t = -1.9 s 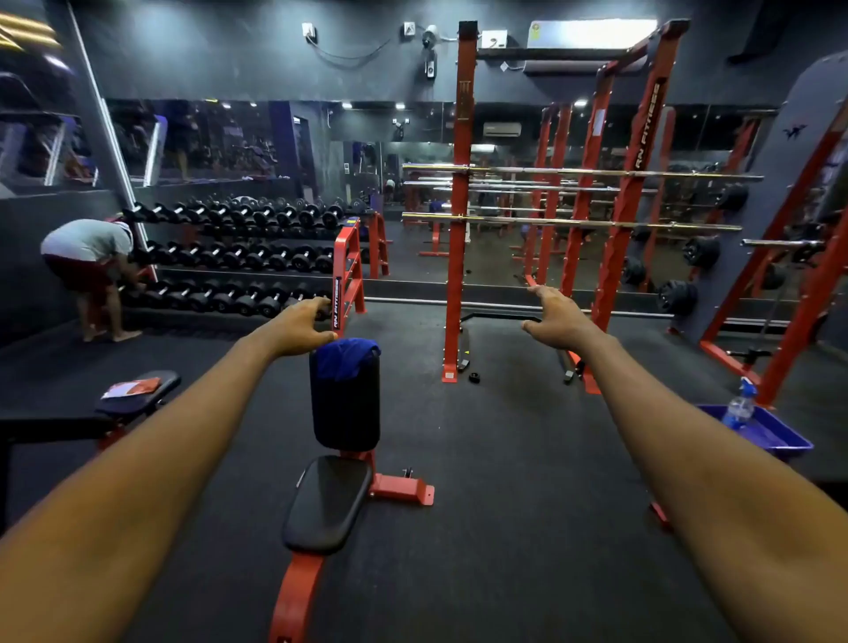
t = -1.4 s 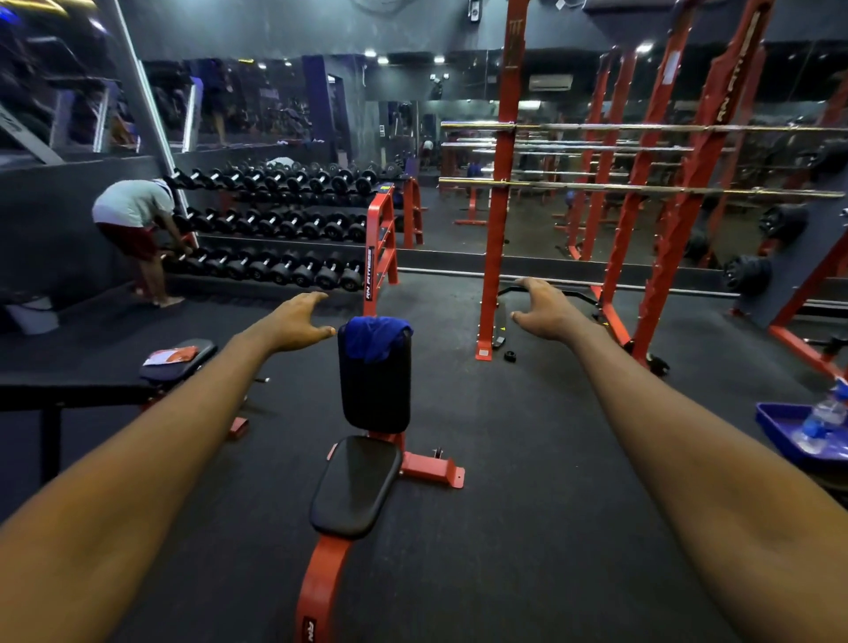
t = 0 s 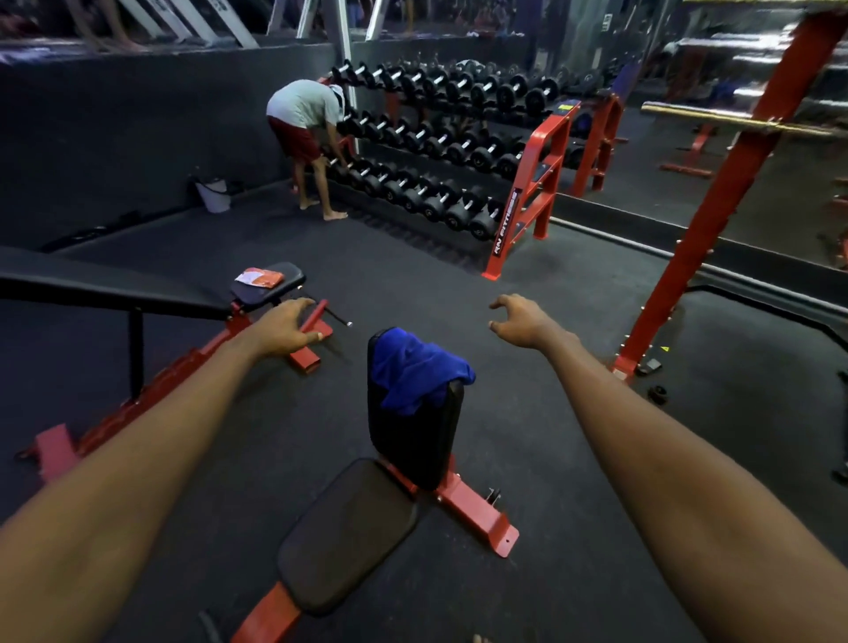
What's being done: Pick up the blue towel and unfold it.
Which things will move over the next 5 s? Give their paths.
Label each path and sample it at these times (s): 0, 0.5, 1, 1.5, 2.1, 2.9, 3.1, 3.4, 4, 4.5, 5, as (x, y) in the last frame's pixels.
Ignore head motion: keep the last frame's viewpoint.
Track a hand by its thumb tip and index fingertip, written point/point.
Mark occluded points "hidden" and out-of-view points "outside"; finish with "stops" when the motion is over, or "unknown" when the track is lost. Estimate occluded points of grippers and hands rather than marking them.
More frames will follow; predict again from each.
blue towel: (416, 370) (416, 370) (420, 372) (432, 341) (621, 258) (734, 235) (737, 200) (734, 197) (715, 205) (700, 205) (726, 188)
left hand: (320, 338)/(307, 306) (357, 332)/(341, 307) (349, 321)/(333, 301) (372, 301)/(364, 286) (520, 256)/(514, 245) (646, 237)/(639, 230) (675, 202)/(669, 216) (690, 194)/(696, 197) (689, 170)/(689, 168) (664, 183)/(666, 171) (672, 184)/(675, 202)
right hand: (491, 324)/(494, 308) (449, 330)/(450, 329) (400, 338)/(400, 331) (454, 284)/(457, 290) (649, 244)/(631, 250) (767, 204)/(749, 214) (769, 167)/(752, 174) (780, 157)/(762, 163) (768, 187)/(765, 185) (752, 193)/(749, 188) (765, 166)/(759, 166)

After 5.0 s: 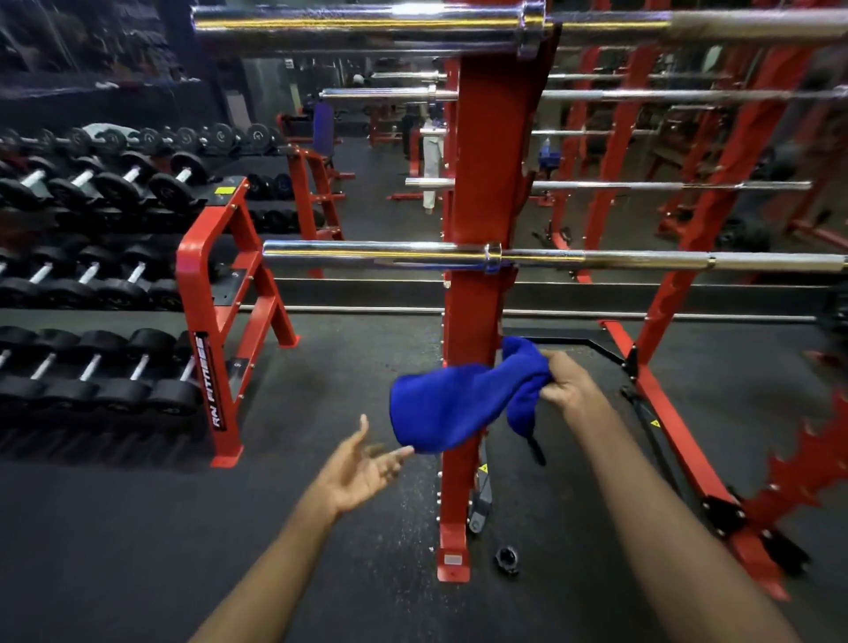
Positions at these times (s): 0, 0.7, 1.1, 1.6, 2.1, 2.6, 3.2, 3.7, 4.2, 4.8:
blue towel: (470, 396) (484, 387) (477, 423) (456, 427) (452, 437) (444, 424) (444, 418) (383, 436) (358, 461) (340, 426)
left hand: (378, 420)/(401, 444) (444, 437)/(461, 451) (391, 421)/(376, 432) (354, 387)/(369, 412) (347, 415)/(339, 400) (333, 408)/(341, 399) (364, 404)/(357, 413) (393, 425)/(378, 410) (321, 430)/(324, 409) (313, 396)/(319, 375)
right hand: (514, 356)/(505, 358) (533, 323)/(516, 329) (538, 366)/(530, 370) (539, 389)/(534, 389) (537, 393)/(534, 388) (546, 401)/(534, 383) (511, 395)/(522, 407) (413, 423)/(383, 411) (378, 444)/(372, 440) (348, 415)/(356, 388)

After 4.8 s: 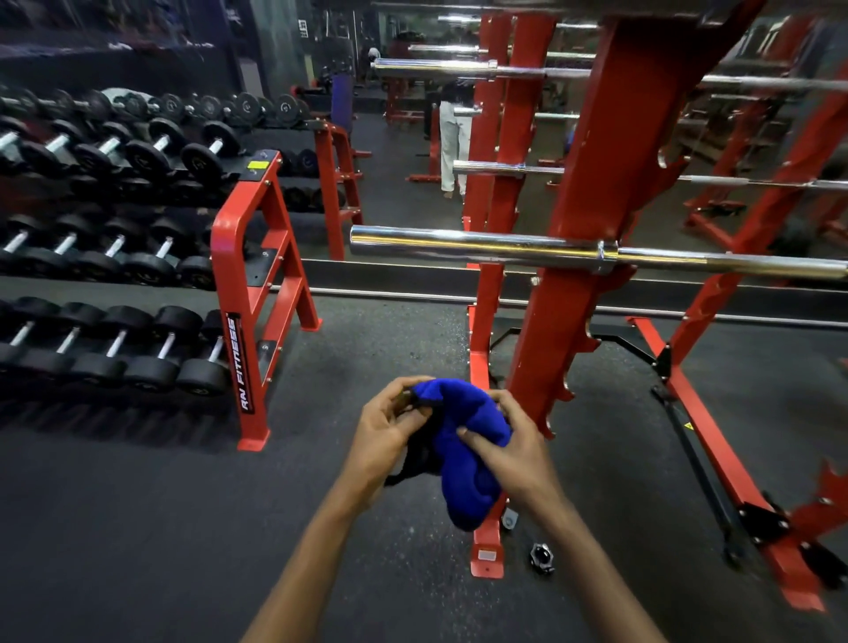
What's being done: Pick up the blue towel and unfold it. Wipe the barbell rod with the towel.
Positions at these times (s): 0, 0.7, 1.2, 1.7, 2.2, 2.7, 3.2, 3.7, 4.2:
blue towel: (458, 440) (468, 220) (453, 232) (440, 228) (429, 231) (389, 230) (411, 273) (386, 278) (451, 239)
left hand: (425, 404)/(432, 381) (379, 223)/(388, 225) (368, 222)/(381, 233) (360, 229)/(377, 234) (354, 236)/(371, 226) (339, 224)/(364, 214) (345, 213)/(374, 211) (337, 208)/(372, 215) (367, 227)/(385, 220)
right hand: (464, 427)/(474, 398) (466, 237)/(476, 194) (426, 232)/(447, 217) (419, 217)/(437, 216) (403, 226)/(422, 221) (361, 231)/(383, 218) (428, 252)/(450, 261) (398, 256)/(425, 262) (433, 219)/(468, 211)

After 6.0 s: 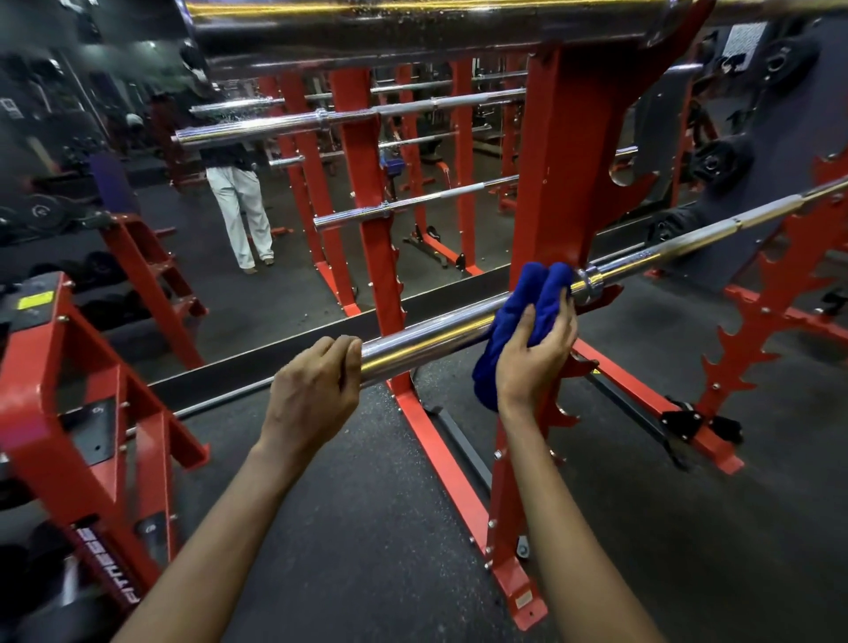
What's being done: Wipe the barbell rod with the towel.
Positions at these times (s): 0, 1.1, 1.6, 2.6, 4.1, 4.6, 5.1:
blue towel: (521, 325) (503, 314) (453, 341) (393, 350) (516, 316) (486, 324) (519, 312)
left hand: (350, 341)/(348, 356) (323, 377)/(333, 362) (317, 365)/(329, 377) (295, 381)/(297, 341) (335, 336)/(341, 373) (328, 374)/(338, 361) (323, 369)/(339, 361)
right hand: (527, 301)/(556, 281) (478, 300)/(510, 280) (438, 327)/(456, 296) (369, 340)/(397, 322) (515, 285)/(536, 274) (470, 305)/(486, 284) (519, 281)/(529, 274)

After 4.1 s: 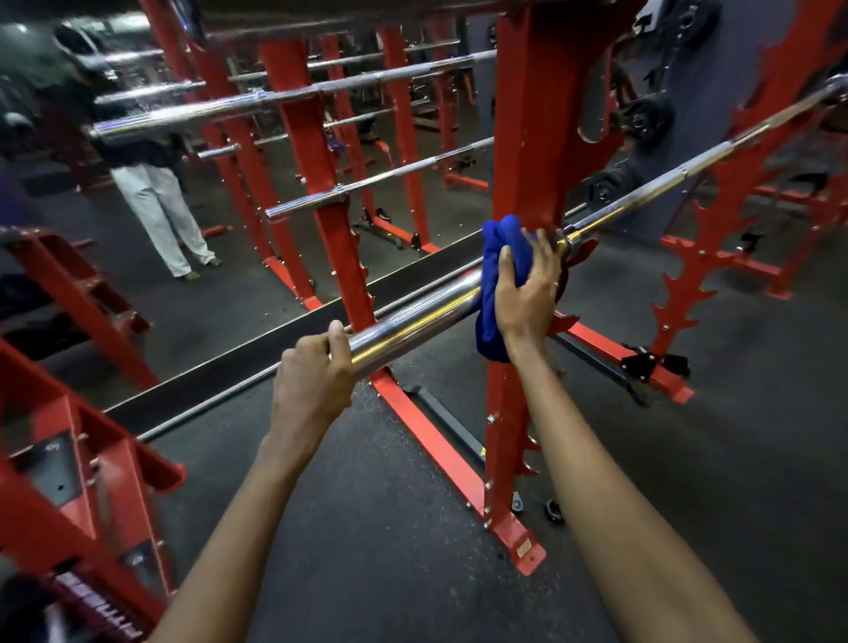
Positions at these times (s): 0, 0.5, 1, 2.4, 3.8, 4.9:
blue towel: (507, 281) (483, 292) (509, 276) (443, 328) (474, 303) (583, 249)
left hand: (339, 322)/(348, 359) (340, 360)/(345, 347) (336, 356)/(347, 347) (332, 326)/(358, 364) (369, 342)/(347, 304) (551, 276)/(508, 249)
right hand: (506, 250)/(521, 238) (466, 274)/(476, 253) (507, 246)/(514, 238) (440, 297)/(474, 273) (471, 280)/(482, 259) (575, 213)/(571, 211)

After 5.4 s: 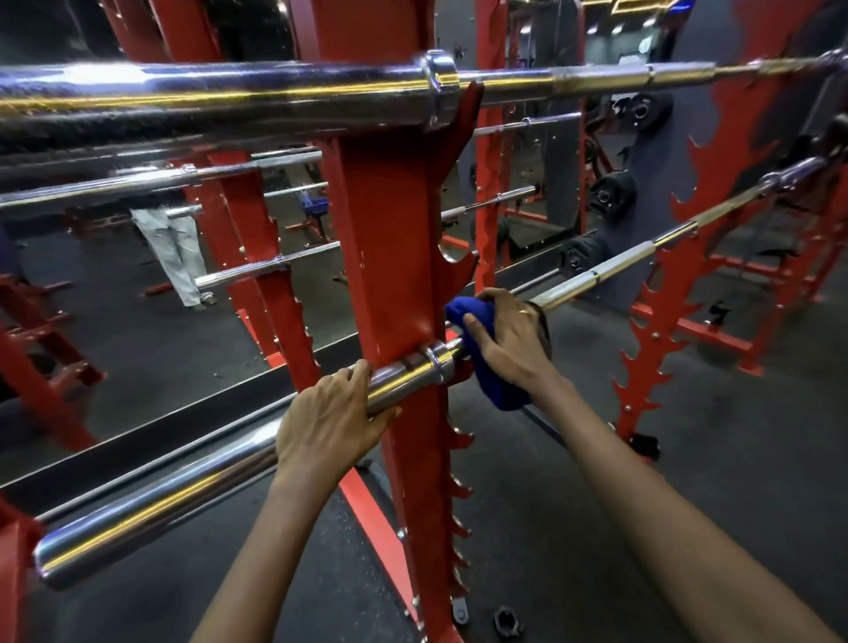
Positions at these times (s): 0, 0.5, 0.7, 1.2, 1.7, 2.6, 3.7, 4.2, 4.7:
blue towel: (489, 347) (505, 336) (495, 341) (496, 340) (492, 357) (521, 325) (537, 306) (544, 313) (551, 302)
left hand: (402, 408)/(364, 381) (407, 405)/(369, 374) (412, 405)/(370, 368) (412, 400)/(360, 372) (417, 399)/(365, 375) (410, 402)/(356, 375) (465, 368)/(442, 339) (504, 354)/(478, 307) (506, 347)/(480, 311)
right hand: (473, 318)/(484, 302) (480, 319)/(480, 303) (483, 322)/(480, 302) (475, 336)/(475, 309) (513, 335)/(485, 328) (513, 311)/(517, 293) (520, 290)/(525, 274) (523, 300)/(524, 277) (547, 295)/(561, 272)

